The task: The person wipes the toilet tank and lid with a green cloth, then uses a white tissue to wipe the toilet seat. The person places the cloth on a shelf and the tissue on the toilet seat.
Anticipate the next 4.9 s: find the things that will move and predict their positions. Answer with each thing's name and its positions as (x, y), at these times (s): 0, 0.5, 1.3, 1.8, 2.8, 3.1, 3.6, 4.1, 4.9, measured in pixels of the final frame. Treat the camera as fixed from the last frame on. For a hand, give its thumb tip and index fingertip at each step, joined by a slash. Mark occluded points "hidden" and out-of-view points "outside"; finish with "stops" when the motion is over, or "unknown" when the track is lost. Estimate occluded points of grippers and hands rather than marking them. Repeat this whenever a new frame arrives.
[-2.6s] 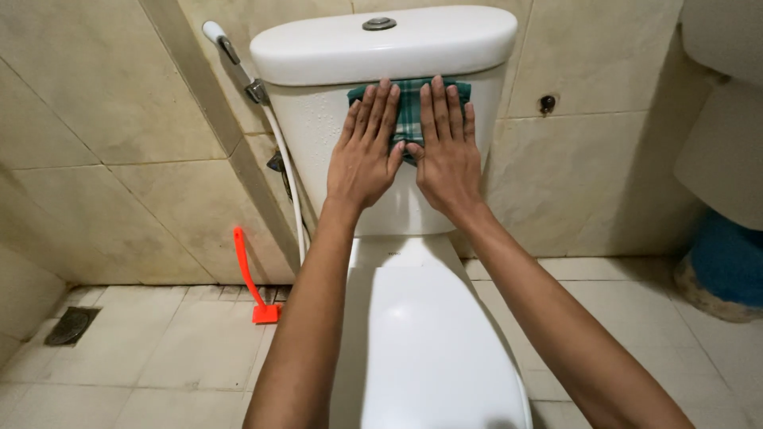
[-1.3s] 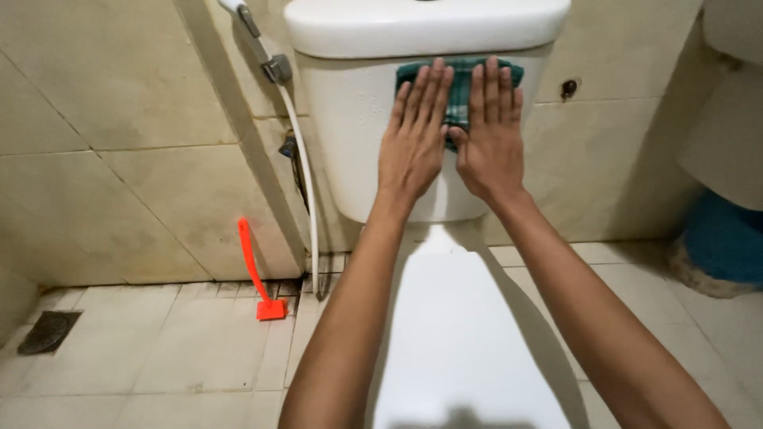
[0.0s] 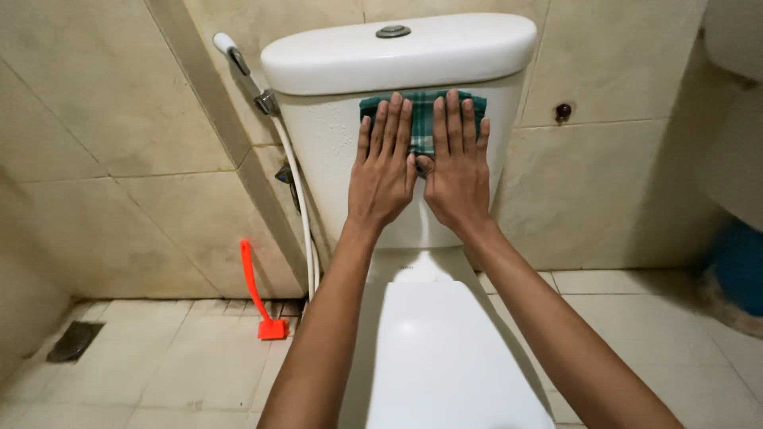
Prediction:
green plaid cloth: (422, 126) (366, 128) (332, 133) (353, 172) (358, 156) (371, 196) (372, 165) (376, 136) (405, 128)
left hand: (413, 155)/(404, 105) (360, 154)/(349, 105) (329, 159)/(315, 110) (349, 196)/(336, 155) (353, 181)/(339, 138) (364, 216)/(355, 180) (364, 186)/(354, 143) (376, 169)/(359, 121) (385, 157)/(396, 122)
right hand: (419, 153)/(442, 101) (366, 153)/(384, 104) (329, 159)/(345, 111) (353, 194)/(366, 154) (361, 179)/(372, 136) (372, 215)/(384, 178) (375, 185)/(387, 143) (373, 171)/(390, 116) (453, 160)/(420, 106)

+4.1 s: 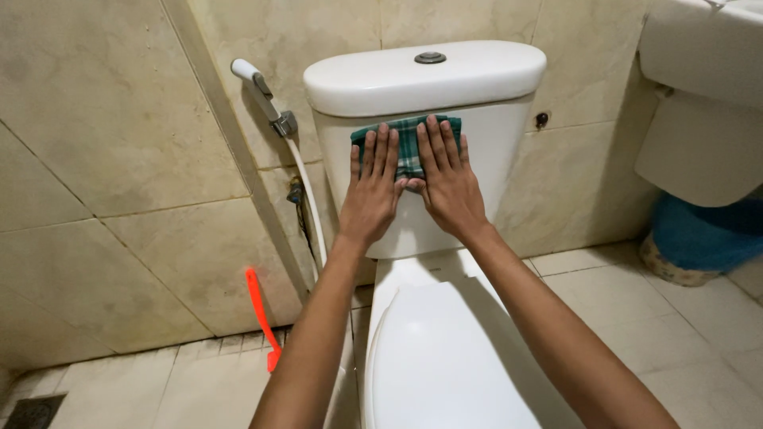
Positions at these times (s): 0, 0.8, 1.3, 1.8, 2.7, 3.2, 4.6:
green plaid cloth: (408, 148) (437, 138) (471, 111) (464, 107) (354, 119) (429, 106) (375, 125)
left hand: (407, 178)/(392, 135) (417, 166)/(435, 133) (466, 146)/(463, 96) (463, 124)/(451, 79) (353, 136)/(330, 93) (430, 126)/(409, 81) (375, 144)/(350, 103)
right hand: (405, 180)/(422, 128) (477, 163)/(452, 117) (469, 148)/(488, 85) (466, 126)/(482, 81) (363, 143)/(370, 95) (434, 130)/(449, 83) (383, 148)/(392, 100)

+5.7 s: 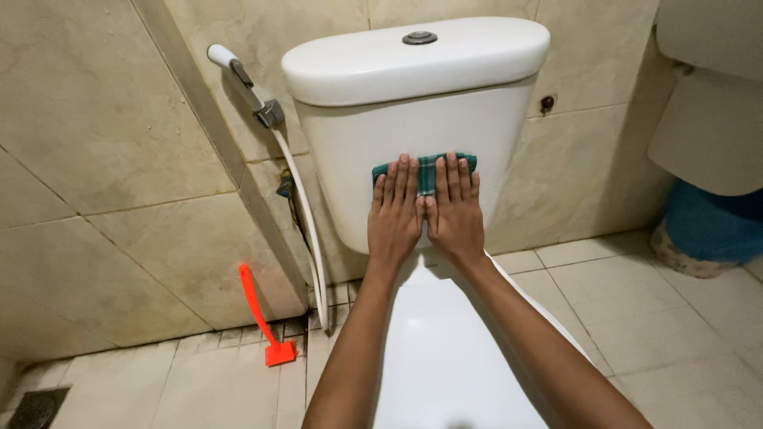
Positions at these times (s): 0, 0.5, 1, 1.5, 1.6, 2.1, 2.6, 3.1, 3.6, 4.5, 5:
green plaid cloth: (426, 180) (416, 135) (383, 187) (372, 206) (371, 206) (358, 172) (358, 147) (360, 148) (355, 147) (353, 159) (353, 158)
left hand: (420, 196)/(411, 161) (409, 152)/(398, 111) (378, 201)/(365, 166) (372, 217)/(353, 185) (369, 214)/(350, 182) (354, 180)/(332, 144) (359, 161)/(323, 128) (361, 164)/(322, 132) (355, 163)/(321, 131) (350, 170)/(326, 127) (351, 168)/(325, 126)
right hand: (429, 197)/(443, 160) (421, 155)/(435, 110) (388, 205)/(399, 166) (378, 223)/(386, 187) (377, 223)/(385, 186) (364, 188)/(371, 148) (369, 167)/(371, 122) (369, 168)/(373, 122) (362, 166)/(372, 122) (353, 178)/(377, 136) (353, 175)/(378, 132)

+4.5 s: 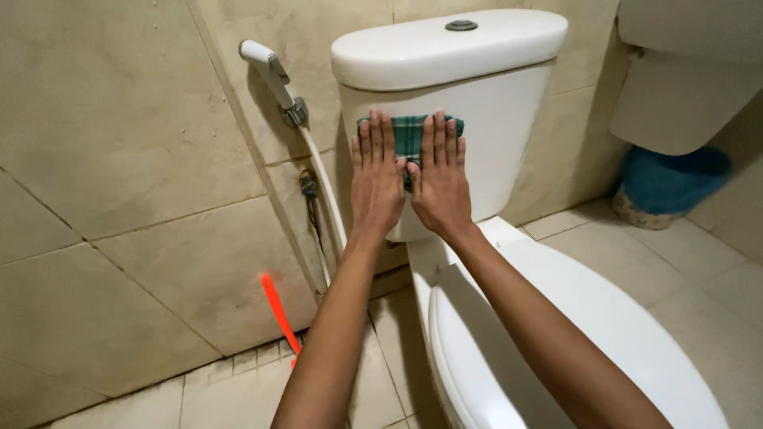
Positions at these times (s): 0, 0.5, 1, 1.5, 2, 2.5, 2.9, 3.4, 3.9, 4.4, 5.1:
green plaid cloth: (409, 144) (407, 143) (406, 144) (403, 146) (400, 141) (387, 120) (391, 143) (391, 178) (374, 129) (378, 156) (390, 189)
left hand: (404, 156)/(382, 115) (402, 155)/(381, 114) (401, 158)/(379, 115) (400, 161)/(372, 125) (402, 156)/(368, 124) (382, 136)/(359, 98) (383, 160)/(368, 122) (385, 193)/(370, 159) (367, 141)/(348, 101) (374, 170)/(353, 135) (390, 205)/(368, 174)
right hand: (411, 162)/(433, 119) (409, 160)/(432, 117) (409, 162)/(432, 118) (409, 161)/(426, 118) (405, 155)/(422, 114) (388, 137)/(412, 96) (392, 161)/(414, 125) (392, 194)/(412, 161) (379, 146)/(397, 106) (381, 172)/(395, 134) (395, 206)/(409, 171)

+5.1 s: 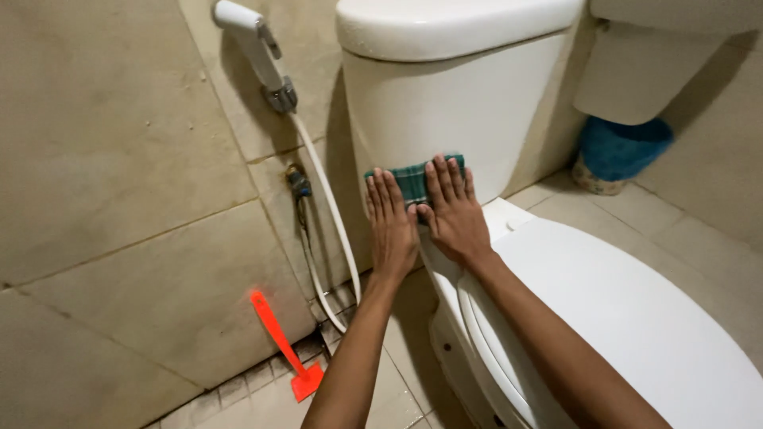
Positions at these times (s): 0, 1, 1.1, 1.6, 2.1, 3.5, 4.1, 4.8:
green plaid cloth: (412, 186) (441, 188) (445, 187) (502, 166) (501, 171) (454, 194) (472, 182) (480, 177)
left hand: (413, 203)/(386, 171) (441, 209)/(417, 180) (445, 211)/(426, 179) (489, 202)/(512, 158) (491, 203)/(509, 164) (457, 219)/(454, 185) (454, 218)/(474, 173) (464, 210)/(482, 166)
right hand: (420, 205)/(432, 163) (448, 207)/(456, 162) (453, 206)/(460, 161) (497, 182)/(513, 139) (490, 185)/(526, 148) (461, 211)/(459, 170) (477, 200)/(475, 158) (480, 192)/(486, 150)

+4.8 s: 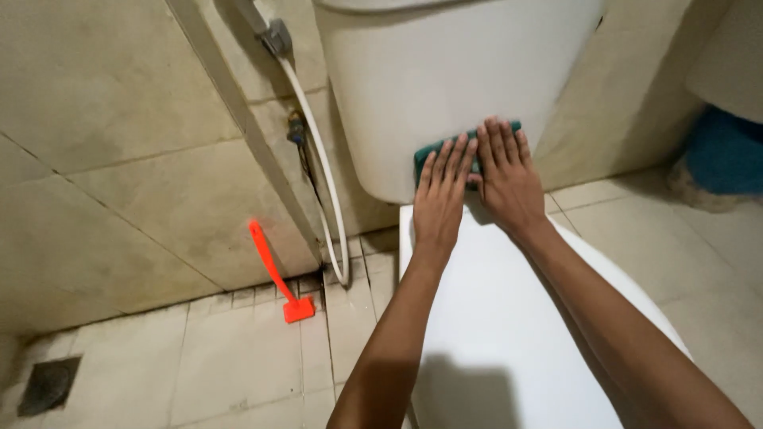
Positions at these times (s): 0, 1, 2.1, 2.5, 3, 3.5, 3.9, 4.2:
green plaid cloth: (471, 156) (475, 158) (497, 148) (514, 130) (535, 78) (551, 89) (536, 130) (533, 129)
left hand: (451, 189)/(471, 143) (458, 185)/(474, 143) (478, 174)/(493, 129) (495, 156)/(514, 106) (540, 93)/(549, 45) (559, 101)/(565, 58) (539, 141)/(554, 105) (531, 140)/(548, 102)
right hand: (467, 173)/(483, 126) (467, 175)/(494, 126) (495, 169)/(507, 118) (506, 147)/(531, 92) (537, 80)/(564, 39) (566, 94)/(589, 54) (549, 130)/(566, 91) (544, 129)/(559, 90)

